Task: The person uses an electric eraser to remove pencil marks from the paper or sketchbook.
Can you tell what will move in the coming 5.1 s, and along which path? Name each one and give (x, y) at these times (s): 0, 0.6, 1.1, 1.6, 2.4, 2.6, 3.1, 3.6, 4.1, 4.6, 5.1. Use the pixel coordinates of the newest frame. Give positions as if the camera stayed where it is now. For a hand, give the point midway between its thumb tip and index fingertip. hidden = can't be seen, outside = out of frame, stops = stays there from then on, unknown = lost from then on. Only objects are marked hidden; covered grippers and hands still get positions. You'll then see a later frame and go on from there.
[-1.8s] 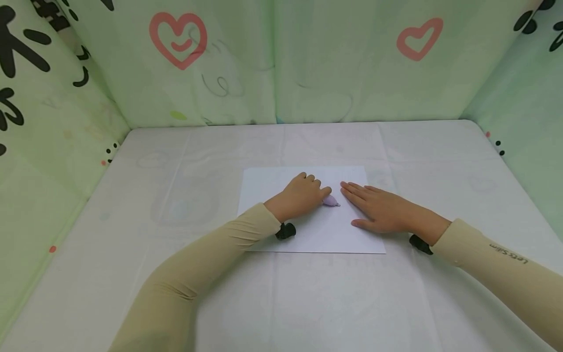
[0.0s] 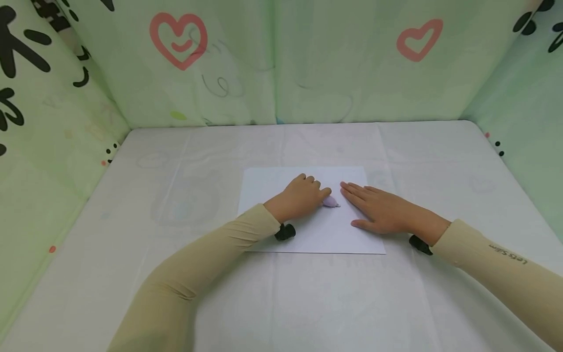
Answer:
purple electric eraser: (329, 201) (324, 202) (320, 198) (322, 198) (305, 195) (298, 198) stops
left hand: (329, 198) (325, 198) (322, 196) (322, 195) (302, 193) (295, 193) stops

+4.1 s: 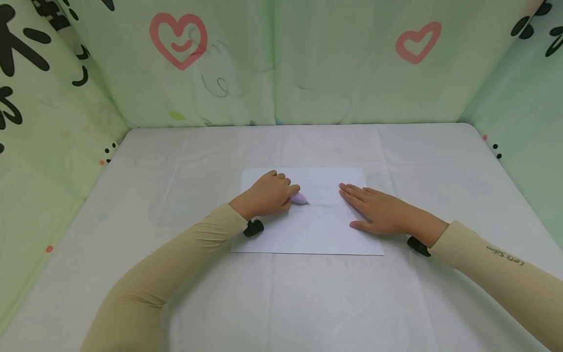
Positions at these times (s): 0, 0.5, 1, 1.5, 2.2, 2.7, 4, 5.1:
purple electric eraser: (298, 198) (299, 198) (298, 199) (303, 200) (313, 200) (316, 202) (321, 202) (223, 177)
left hand: (295, 195) (295, 195) (294, 198) (299, 198) (310, 197) (314, 199) (319, 199) (232, 180)

